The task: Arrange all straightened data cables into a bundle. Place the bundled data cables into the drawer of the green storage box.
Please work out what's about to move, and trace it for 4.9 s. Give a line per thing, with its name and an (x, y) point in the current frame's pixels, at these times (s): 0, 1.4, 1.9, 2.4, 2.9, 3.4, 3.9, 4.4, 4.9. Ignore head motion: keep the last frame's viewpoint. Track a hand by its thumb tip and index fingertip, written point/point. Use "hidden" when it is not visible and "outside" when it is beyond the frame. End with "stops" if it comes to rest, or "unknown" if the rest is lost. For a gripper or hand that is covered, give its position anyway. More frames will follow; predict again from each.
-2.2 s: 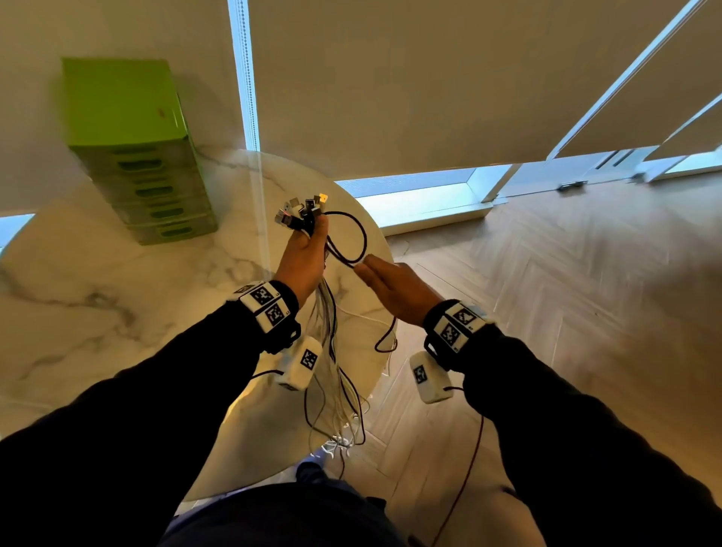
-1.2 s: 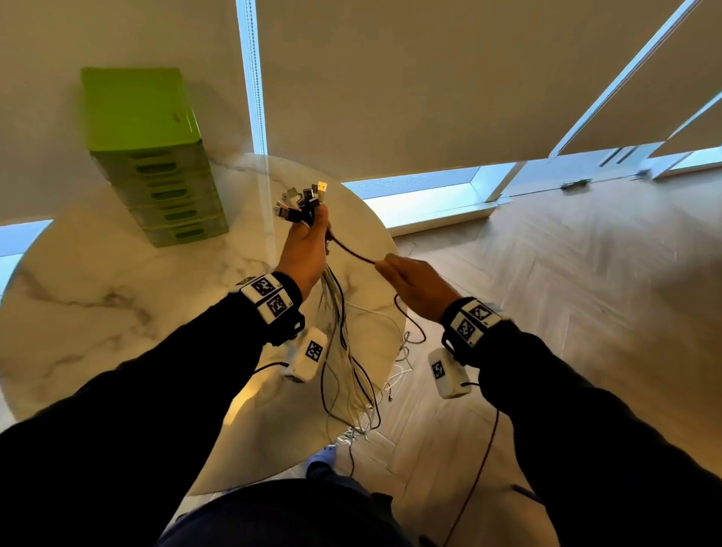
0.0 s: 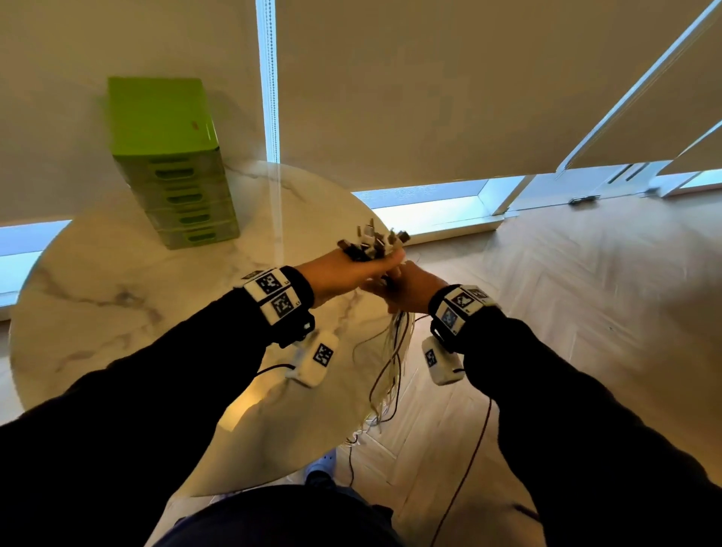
bundle of black and white data cables: (398, 319) (523, 286) (439, 317) (377, 278) (377, 249) (284, 282) (54, 289) outside outside
left hand: (406, 247)/(405, 269) (481, 363)/(470, 345) (438, 221)/(453, 237) (338, 193)/(361, 201) (384, 268)/(370, 292) (301, 315)/(297, 344) (51, 320)/(30, 342) outside (10, 438)/outside
right hand: (367, 292)/(371, 285) (570, 184)/(578, 214) (409, 271)/(429, 275) (322, 230)/(329, 232) (365, 177)/(392, 177) (244, 194)/(278, 201) (8, 163)/(59, 187) outside outside

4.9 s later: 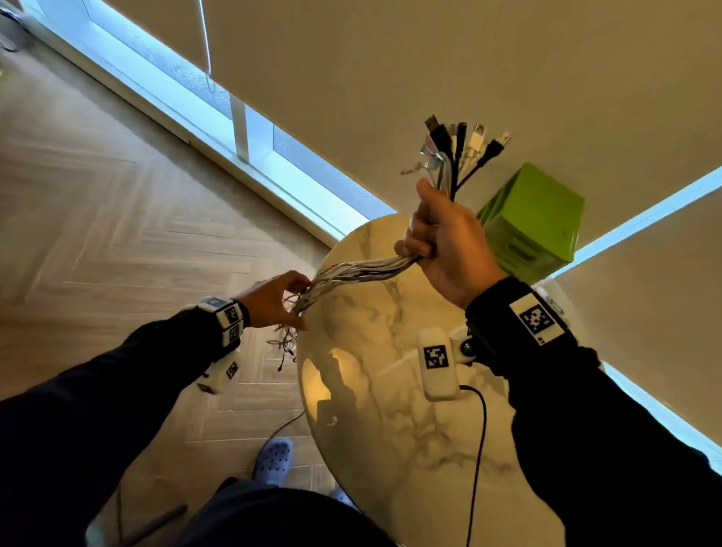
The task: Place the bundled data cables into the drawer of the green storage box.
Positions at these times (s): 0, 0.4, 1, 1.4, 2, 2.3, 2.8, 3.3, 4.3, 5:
bundle of black and white data cables: (363, 271) (432, 301) (473, 336) (458, 358) (483, 313) (458, 298) (438, 311) (441, 312) (508, 283) (481, 318)
left hand: (312, 326)/(307, 288) (434, 323)/(414, 327) (445, 322)/(443, 341) (457, 339)/(441, 331) (425, 311)/(416, 325) (427, 275)/(430, 282) (439, 281)/(447, 288) (444, 273)/(451, 271) (465, 375)/(465, 341) (427, 354)/(411, 349)
right hand: (418, 187)/(436, 222) (457, 218)/(472, 245) (509, 251)/(495, 251) (455, 304)/(429, 306) (478, 312)/(458, 302) (449, 315)/(452, 313) (408, 340)/(418, 337) (420, 322)/(410, 320) (472, 273)/(490, 301) (448, 323)/(465, 355)

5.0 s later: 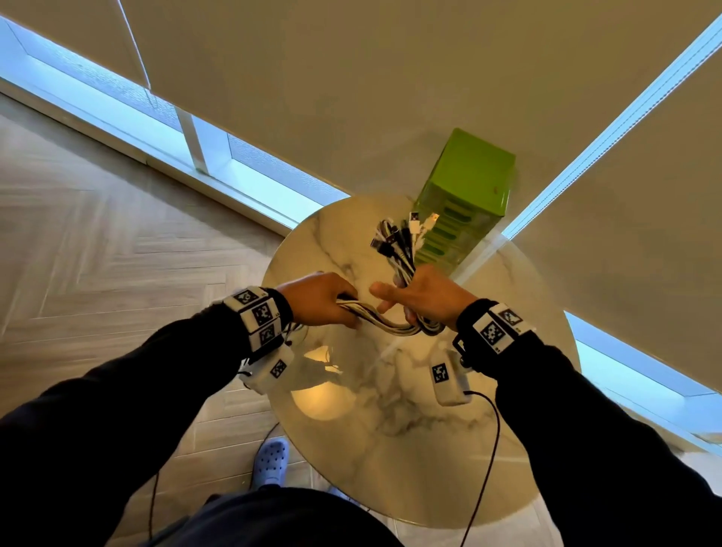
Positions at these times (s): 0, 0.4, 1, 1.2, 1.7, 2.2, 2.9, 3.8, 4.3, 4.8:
bundle of black and white data cables: (404, 276) (381, 294) (385, 273) (383, 275) (380, 272) (403, 291) (455, 262) (494, 258) (483, 263) (466, 266)
left hand: (362, 320)/(347, 318) (366, 296)/(369, 288) (355, 246)/(360, 236) (362, 243)/(369, 235) (368, 240)/(371, 218) (431, 262)/(397, 225) (407, 307)/(405, 297) (402, 284)/(397, 261) (433, 260)/(463, 274) (435, 258)/(438, 273)
right hand: (365, 284)/(391, 314) (372, 321)/(368, 326) (353, 277)/(364, 294) (346, 295)/(357, 298) (354, 294)/(349, 271) (374, 303)/(371, 280) (427, 262)/(428, 268) (469, 256)/(474, 256) (463, 253)/(458, 255) (443, 270)/(443, 267)

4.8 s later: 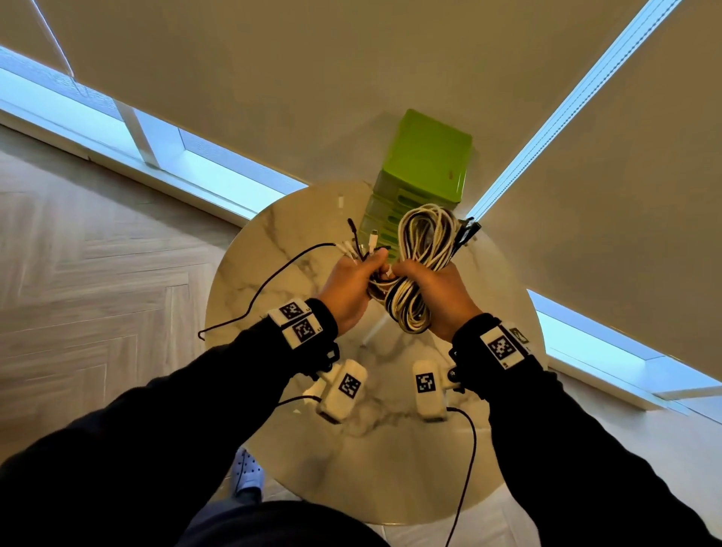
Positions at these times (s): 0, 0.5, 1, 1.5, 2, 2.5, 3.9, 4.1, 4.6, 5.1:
bundle of black and white data cables: (417, 262) (399, 266) (395, 277) (416, 274) (418, 277) (420, 283) (424, 283) (446, 267) (404, 286) (400, 289)
left hand: (386, 254)/(388, 271) (379, 256)/(386, 252) (382, 258)/(384, 268) (377, 244)/(387, 266) (376, 272)/(381, 266) (386, 283)/(390, 271) (393, 250)/(391, 264) (380, 272)/(376, 298) (379, 258)/(390, 269) (379, 245)/(396, 262)
right hand: (394, 268)/(394, 264) (371, 271)/(368, 254) (362, 301)/(361, 278) (384, 290)/(383, 271) (384, 294)/(391, 267) (388, 289)/(387, 275) (395, 295)/(397, 293) (415, 273)/(415, 277) (372, 298)/(372, 279) (370, 299)/(372, 285)

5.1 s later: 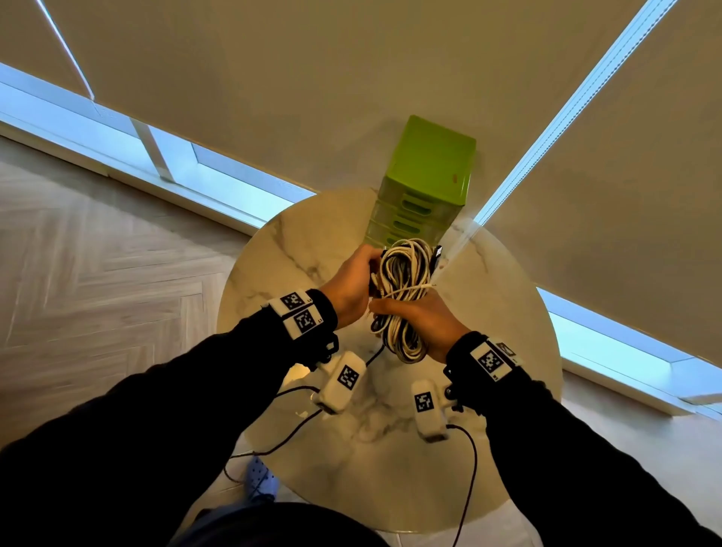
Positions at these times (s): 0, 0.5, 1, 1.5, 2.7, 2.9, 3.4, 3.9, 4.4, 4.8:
bundle of black and white data cables: (404, 293) (440, 261) (399, 279) (387, 293) (416, 284) (445, 261) (438, 253) (421, 272) (401, 287) (419, 277)
left hand: (382, 251)/(399, 267) (377, 302)/(363, 323) (351, 237)/(377, 253) (344, 225)/(390, 257) (388, 246)/(371, 239) (392, 289)/(395, 313) (389, 298)/(369, 316) (368, 241)/(367, 261) (378, 228)/(417, 253) (376, 256)/(394, 252)
right hand: (373, 304)/(376, 290) (410, 269)/(409, 265) (369, 292)/(365, 272) (358, 306)/(357, 295) (385, 292)/(388, 279) (409, 264)/(414, 264) (409, 253)/(402, 262) (390, 283)/(393, 281) (372, 308)/(376, 280) (390, 289)/(392, 274)

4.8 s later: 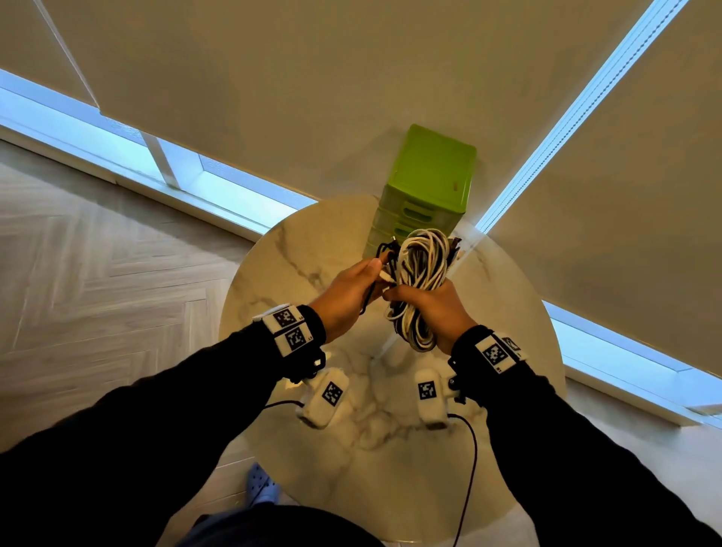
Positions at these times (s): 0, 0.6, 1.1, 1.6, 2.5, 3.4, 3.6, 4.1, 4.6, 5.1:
bundle of black and white data cables: (419, 283) (425, 276) (420, 283) (432, 273) (416, 300) (427, 314) (429, 311) (438, 303) (428, 321) (405, 304)
translucent drawer with green handle: (372, 252) (372, 252) (372, 252) (372, 252) (372, 252) (372, 252) (372, 252) (422, 211) (422, 255) (405, 272)
left hand: (377, 262)/(394, 258) (388, 274)/(393, 265) (389, 270)/(392, 260) (383, 281)/(366, 293) (393, 304)/(400, 311) (364, 288)/(370, 291) (380, 278)/(383, 279) (392, 266)/(397, 268) (378, 319)/(383, 326) (364, 325)/(371, 338)
right hand: (390, 295)/(393, 280) (395, 283)/(395, 274) (389, 292)/(390, 277) (401, 281)/(407, 276) (385, 317)/(397, 284) (401, 326)/(406, 316) (406, 325)/(410, 314) (417, 313)/(421, 299) (407, 333)/(412, 320) (383, 315)/(391, 307)

